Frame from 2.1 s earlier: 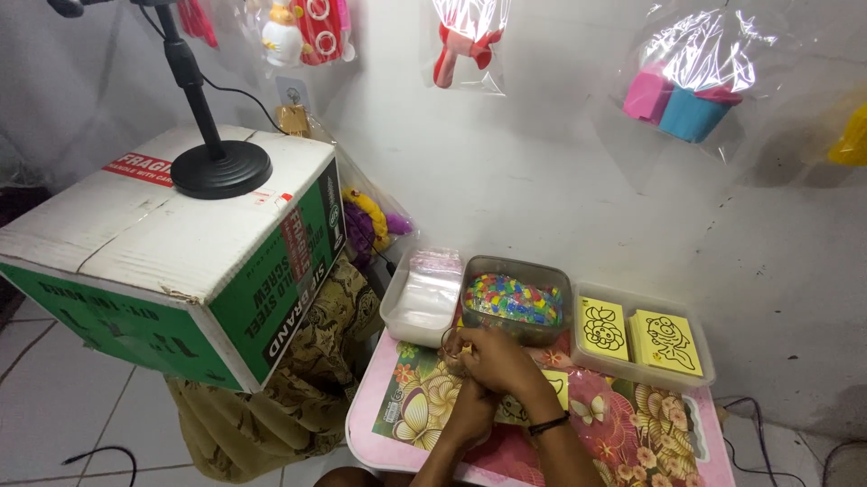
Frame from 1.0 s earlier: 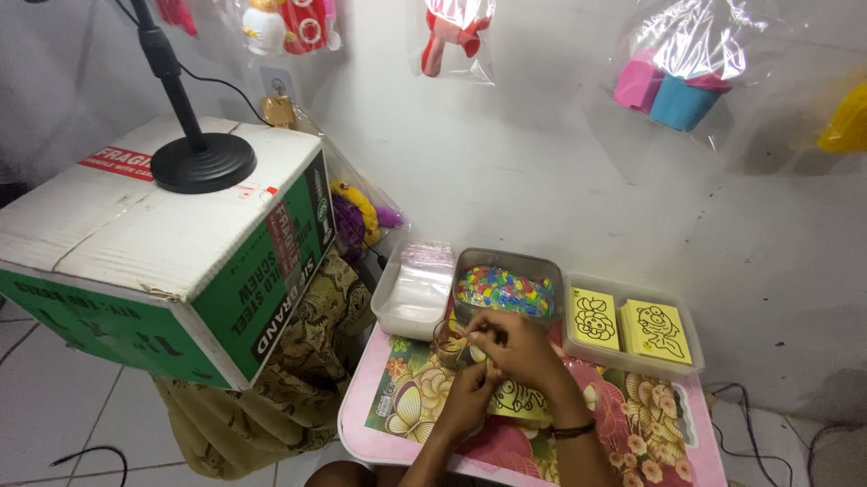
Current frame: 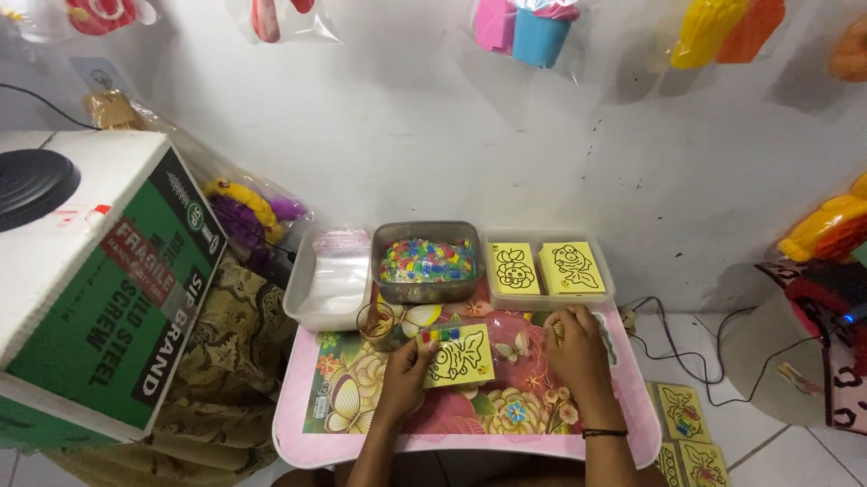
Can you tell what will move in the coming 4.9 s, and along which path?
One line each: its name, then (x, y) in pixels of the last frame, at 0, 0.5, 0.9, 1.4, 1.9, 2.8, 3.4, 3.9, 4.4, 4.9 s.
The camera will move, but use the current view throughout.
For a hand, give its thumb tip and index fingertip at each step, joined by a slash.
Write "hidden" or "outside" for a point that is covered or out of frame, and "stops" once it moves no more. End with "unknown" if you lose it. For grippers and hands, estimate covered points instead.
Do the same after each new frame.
right hand: (550, 332)/(552, 328) (546, 344)/(549, 340) (551, 323)/(558, 318) (538, 344)/(541, 347) (547, 349)/(543, 327) (554, 344)/(559, 339) (567, 337)/(574, 339) (549, 347)/(549, 335) (538, 357)/(529, 344) (535, 360)/(533, 350)

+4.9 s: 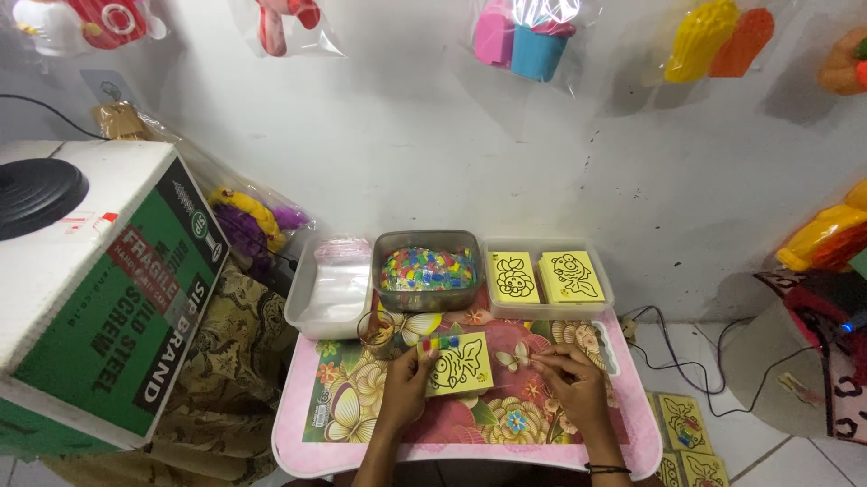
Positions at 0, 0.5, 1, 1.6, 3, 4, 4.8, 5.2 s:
yellow fish card with colored packets in clear sleeve: (458, 364) (458, 367) (455, 369) (455, 368) (453, 365) (449, 354) (465, 391) (462, 384)
left hand: (435, 353)/(441, 368) (435, 355)/(438, 373) (433, 356)/(441, 365) (445, 367)/(444, 362) (440, 364)/(441, 356) (435, 359)/(438, 352) (440, 367)/(433, 337) (435, 360)/(434, 337)
right hand: (535, 369)/(533, 359) (535, 374)/(532, 365) (483, 367)/(482, 369) (468, 371)/(469, 363) (482, 359)/(474, 355) (486, 364)/(520, 301) (480, 369)/(482, 328) (482, 365)/(478, 350)

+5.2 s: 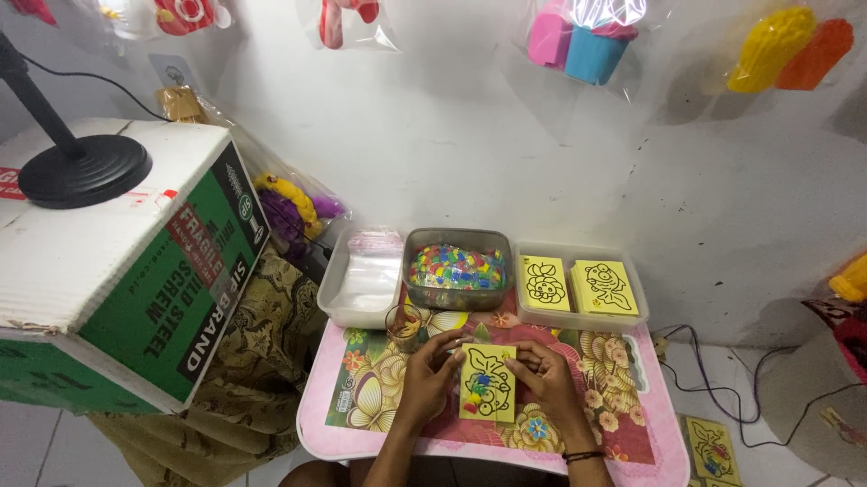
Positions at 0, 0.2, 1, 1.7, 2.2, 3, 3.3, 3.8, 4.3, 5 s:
yellow fish card with colored packets in clear sleeve: (488, 383) (488, 382) (498, 378) (497, 377) (499, 375) (500, 382) (512, 365) (488, 367) (490, 371) (511, 370)
left hand: (463, 356)/(463, 334) (463, 355)/(466, 339) (466, 353)/(463, 350) (487, 376)/(486, 362) (487, 375)/(486, 363) (474, 364)/(474, 335) (481, 369)/(472, 329) (460, 354)/(457, 333) (468, 359)/(469, 351) (476, 361)/(468, 335)
right hand: (509, 366)/(506, 351) (511, 366)/(508, 356) (515, 357)/(519, 356) (500, 381)/(499, 346) (522, 374)/(510, 346) (516, 370)/(514, 339) (531, 365)/(536, 337) (515, 380)/(512, 376) (513, 375)/(514, 370) (535, 360)/(545, 339)

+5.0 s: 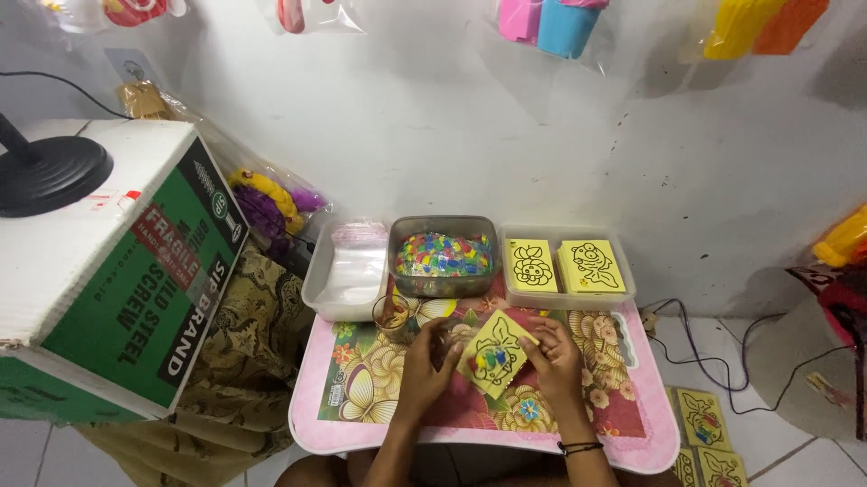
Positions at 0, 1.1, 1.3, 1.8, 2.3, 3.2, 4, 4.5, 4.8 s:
yellow fish card with colored packets in clear sleeve: (497, 354) (545, 358) (634, 375) (787, 434) (733, 466) (730, 459) hidden hidden hidden
left hand: (461, 348)/(452, 322) (462, 355)/(463, 340) (465, 354)/(468, 348) (472, 355)/(469, 354) (462, 354)/(461, 354) (463, 357)/(460, 356) (467, 362)/(467, 358) (475, 360)/(480, 348) (441, 296)/(443, 281)
right hand: (521, 343)/(530, 322) (571, 353)/(578, 341) (666, 375)/(672, 363) (811, 443)/(824, 421) (759, 474)/(751, 447) (741, 448)/(754, 429) (474, 366)/(478, 330) (484, 360)/(467, 336) (482, 359)/(483, 341)

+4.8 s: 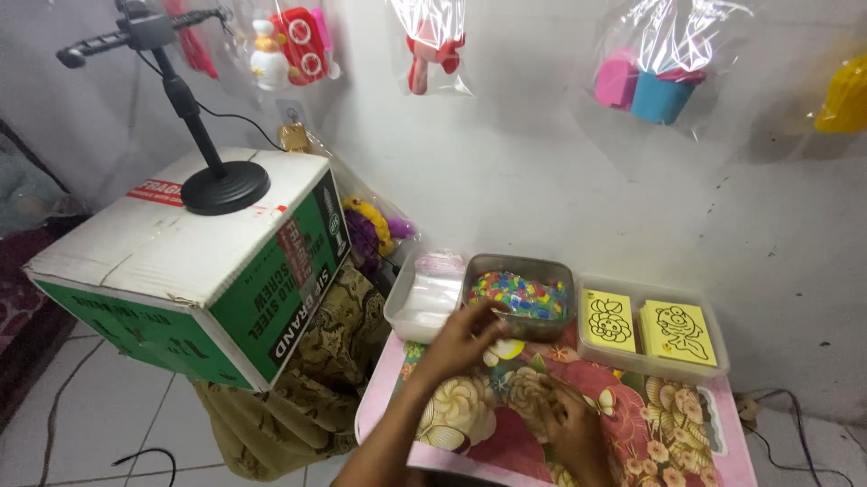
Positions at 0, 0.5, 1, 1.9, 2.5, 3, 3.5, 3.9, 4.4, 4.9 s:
empty clear plastic sleeve: hidden (436, 289) (438, 290) (587, 383) (572, 381) (562, 399) (563, 387) (564, 388) (568, 390) (560, 398)
left hand: (505, 327)/(509, 313) (426, 314)/(439, 313) (436, 317)/(419, 314) (557, 388)/(556, 387) (553, 391)/(534, 343) (534, 381)/(532, 381) (531, 375)/(522, 384) (532, 378)/(534, 378) (530, 381)/(531, 382) (532, 385)/(529, 381)
right hand: (539, 401)/(544, 384) (549, 403)/(557, 414) (549, 401)/(557, 412) (603, 407)/(583, 389) (610, 394)/(611, 379) (598, 395)/(602, 388) (609, 391)/(609, 386) (616, 397)/(609, 375) (629, 395)/(626, 368) (685, 337)/(686, 329)

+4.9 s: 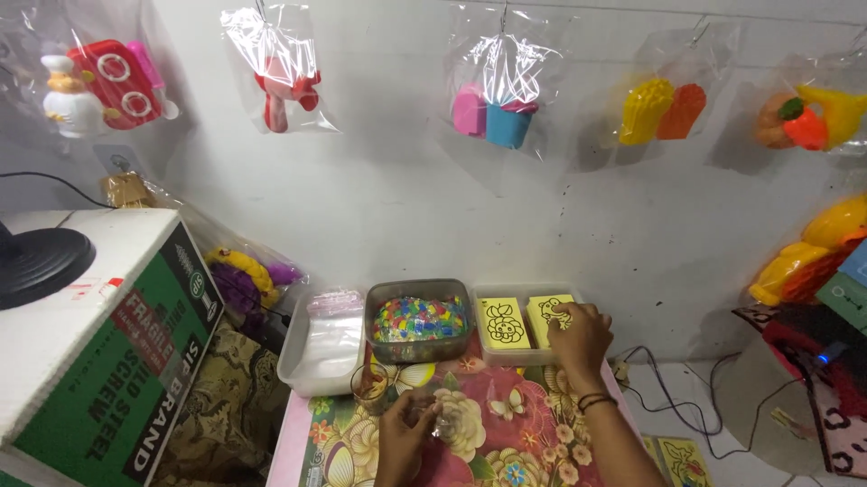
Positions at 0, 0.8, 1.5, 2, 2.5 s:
yellow picture card: (553, 317) (557, 313) (564, 312) (557, 316) (542, 350)
right hand: (557, 323)/(557, 316) (550, 329)/(560, 335) (560, 331)/(564, 337) (571, 340)/(559, 336) (565, 344)/(554, 338)

